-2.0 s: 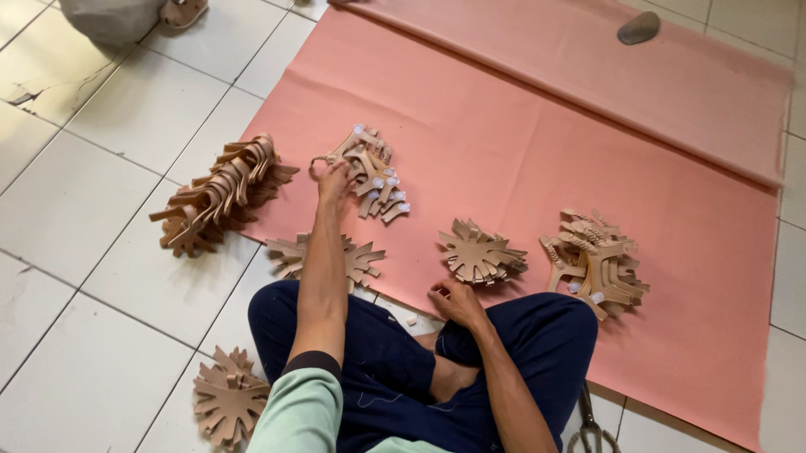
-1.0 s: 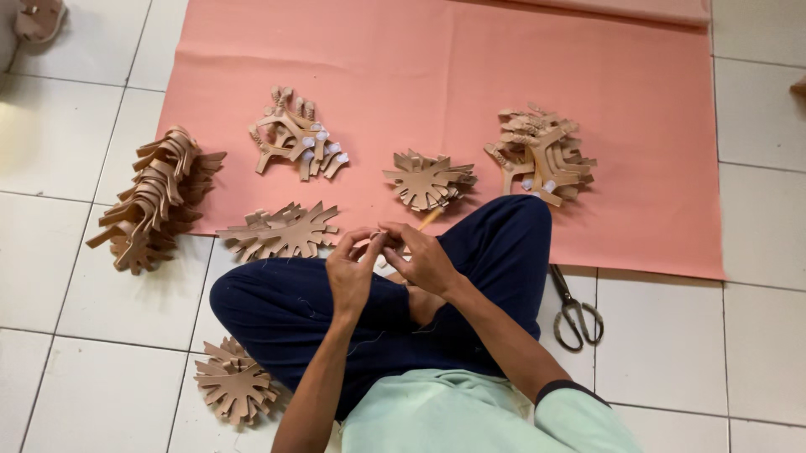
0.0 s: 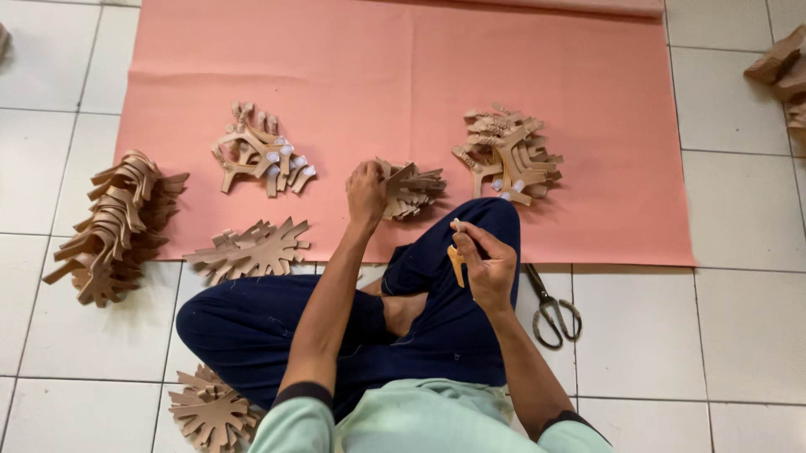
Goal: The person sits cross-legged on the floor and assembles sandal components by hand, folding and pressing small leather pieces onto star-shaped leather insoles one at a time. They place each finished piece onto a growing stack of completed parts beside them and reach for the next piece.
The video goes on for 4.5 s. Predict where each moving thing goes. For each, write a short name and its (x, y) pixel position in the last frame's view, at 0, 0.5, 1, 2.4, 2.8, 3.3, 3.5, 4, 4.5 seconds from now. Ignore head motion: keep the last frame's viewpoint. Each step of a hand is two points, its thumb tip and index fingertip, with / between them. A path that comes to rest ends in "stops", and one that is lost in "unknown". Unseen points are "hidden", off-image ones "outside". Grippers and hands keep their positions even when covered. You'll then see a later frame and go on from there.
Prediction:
Y-shaped tan leather strap: (456, 258) (394, 254) (401, 277) (370, 284) (361, 265) (360, 269) (363, 274) (365, 286) (353, 264)
star-shaped tan leather piece: (403, 189) (348, 259) (354, 289) (348, 289) (355, 289) (367, 292) (367, 300) (353, 298) (350, 293)
left hand: (391, 171)/(383, 159) (326, 244)/(322, 219) (345, 266)/(348, 247) (348, 269)/(344, 255) (351, 267)/(349, 249) (346, 264)/(349, 257) (347, 269)/(348, 261) (333, 255)/(334, 252) (339, 265)/(335, 255)
right hand: (458, 234)/(457, 222) (373, 218)/(365, 210) (365, 259)/(360, 252) (361, 273)/(362, 254) (364, 265)/(360, 245) (358, 269)/(354, 257) (361, 273)/(359, 263) (345, 268)/(341, 254) (353, 265)/(347, 248)

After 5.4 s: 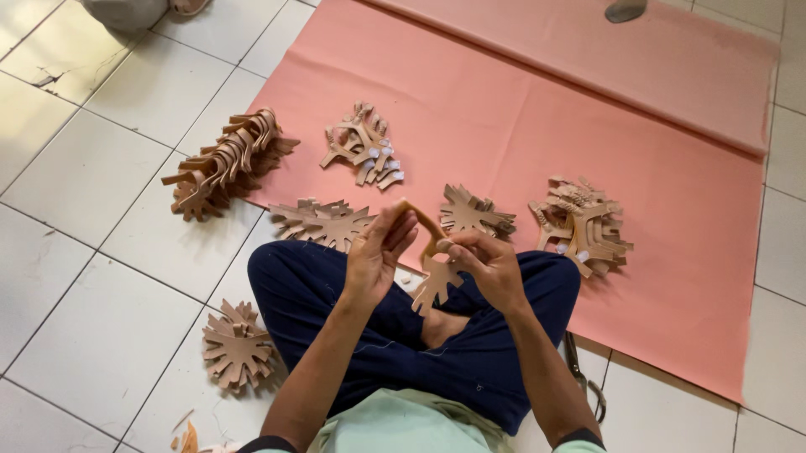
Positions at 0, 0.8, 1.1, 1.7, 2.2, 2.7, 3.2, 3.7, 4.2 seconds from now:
Y-shaped tan leather strap: (424, 220) (424, 236) (397, 248) (382, 249) (137, 208) (184, 185) (194, 180) stops
star-shaped tan leather piece: (437, 277) (420, 280) (388, 215) (382, 205) (123, 203) (183, 198) (192, 205) stops
Y-shaped tan leather strap: (341, 152) (341, 152) (341, 152) (341, 152) (341, 152) (341, 152) (341, 152) (348, 151) (408, 220)
left hand: (387, 217)/(401, 207) (415, 255)/(406, 232) (409, 262)/(383, 248) (365, 250)/(363, 239) (152, 201)/(159, 204) (190, 168)/(187, 172) (241, 134)/(235, 142) (359, 139)/(360, 135) (418, 245)/(415, 230)
right hand: (453, 250)/(447, 242) (431, 253)/(447, 245) (423, 237)/(418, 219) (394, 238)/(396, 218) (365, 238)/(357, 233) (426, 242)/(417, 245) (427, 236)/(417, 241) (431, 238)/(424, 239) (415, 212)/(417, 189)

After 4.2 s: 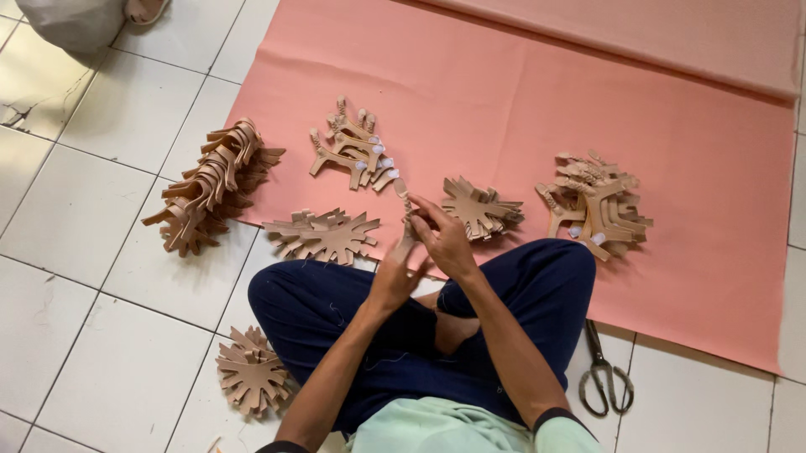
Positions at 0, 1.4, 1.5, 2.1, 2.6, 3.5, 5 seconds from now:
Y-shaped tan leather strap: (408, 224) (504, 260) (540, 302) (547, 284) (481, 301) (456, 274) (442, 284)
star-shaped tan leather piece: (476, 208) (476, 208) (479, 210) (456, 242) (438, 292) (434, 284) (424, 305)
left hand: (421, 252)/(416, 236) (477, 234)/(481, 225) (488, 198)/(482, 176) (453, 227)/(459, 208) (442, 269)/(448, 257) (443, 263)/(435, 247) (405, 261)/(406, 251)
right hand: (414, 221)/(413, 194) (507, 264)/(505, 258) (559, 271)/(555, 268) (561, 245)/(554, 238) (461, 269)/(452, 265) (452, 272)/(454, 260) (442, 288)/(441, 270)

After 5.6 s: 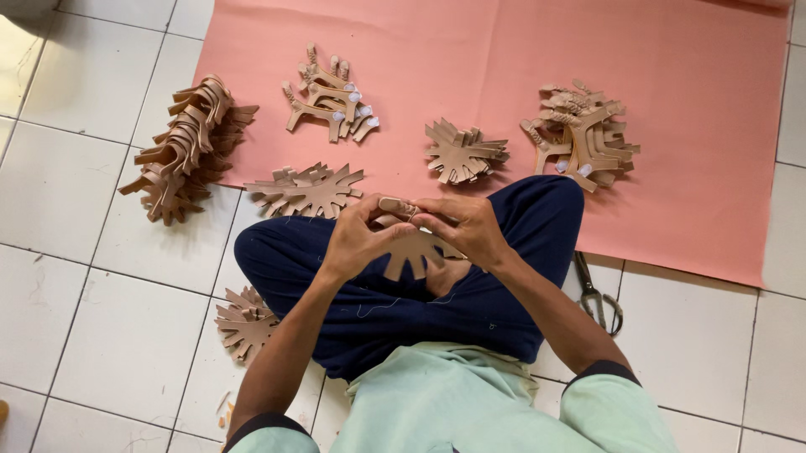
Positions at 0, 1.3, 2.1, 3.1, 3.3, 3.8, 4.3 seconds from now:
Y-shaped tan leather strap: (409, 213) (408, 197) (405, 206) (129, 223) (144, 203) (145, 199) (149, 197)
star-shaped tan leather piece: (412, 245) (423, 248) (384, 157) (122, 230) (142, 227) (149, 219) (157, 216)
left hand: (409, 227)/(406, 207) (403, 207)/(396, 183) (385, 214)/(374, 201) (114, 204)/(120, 210) (128, 188)/(133, 192) (128, 192)/(143, 204) (169, 198)/(145, 191)
right hand: (419, 221)/(416, 201) (418, 207)/(424, 197) (410, 194)/(405, 171) (387, 209)/(384, 202) (392, 211)/(389, 205) (393, 214)/(391, 211) (388, 220)/(384, 216)

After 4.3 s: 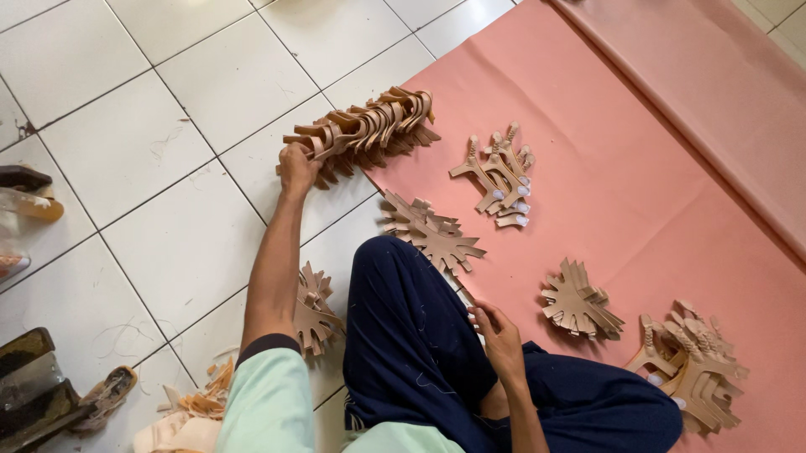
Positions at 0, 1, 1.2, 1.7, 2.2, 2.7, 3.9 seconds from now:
Y-shaped tan leather strap: (476, 170) (476, 170) (476, 170) (476, 170) (485, 170) (535, 314) (585, 427)
left hand: (323, 156)/(311, 137) (311, 161)/(316, 142) (313, 160)/(328, 141) (435, 148)/(433, 151) (483, 180)/(479, 175) (536, 319)/(536, 302) (607, 300)/(609, 290)
right hand: (478, 311)/(474, 302) (473, 312)/(469, 303) (468, 318)/(464, 311) (467, 314)/(462, 307) (474, 307)/(473, 299) (544, 317)/(562, 300) (649, 418)/(644, 405)

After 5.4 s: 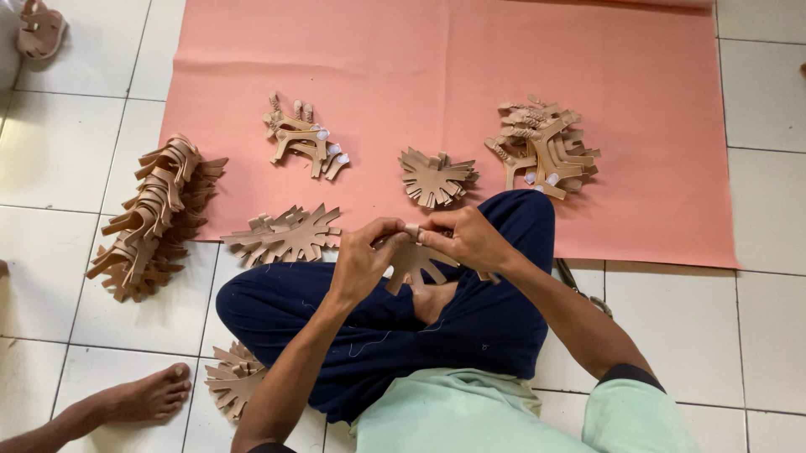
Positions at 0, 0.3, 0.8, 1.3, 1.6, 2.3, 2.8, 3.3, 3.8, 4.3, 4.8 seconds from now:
Y-shaped tan leather strap: (451, 253) (428, 250) (412, 253) (408, 249) (411, 237) (410, 252) (412, 262) (430, 269) (439, 283) (425, 290) (427, 278)
star-shaped tan leather piece: (413, 259) (410, 263) (409, 276) (411, 265) (415, 258) (418, 276) (409, 285) (415, 283) (416, 288) (408, 296) (416, 298)
left hand: (407, 237)/(408, 224) (404, 241)/(397, 225) (408, 259)/(404, 247) (409, 253)/(409, 233) (407, 243)/(408, 223) (400, 244)/(396, 241) (393, 248)/(391, 245) (392, 252)/(394, 238) (395, 257)/(395, 251) (385, 270)/(387, 258) (387, 264)/(389, 260)
right hand: (424, 236)/(422, 232) (417, 244)/(420, 237) (417, 259)/(421, 240) (423, 254)/(425, 240) (423, 247)/(418, 221) (413, 249)/(410, 237) (405, 257)/(404, 247) (407, 255)/(402, 242) (406, 263)/(410, 256) (400, 275)/(399, 260) (400, 269)/(406, 257)

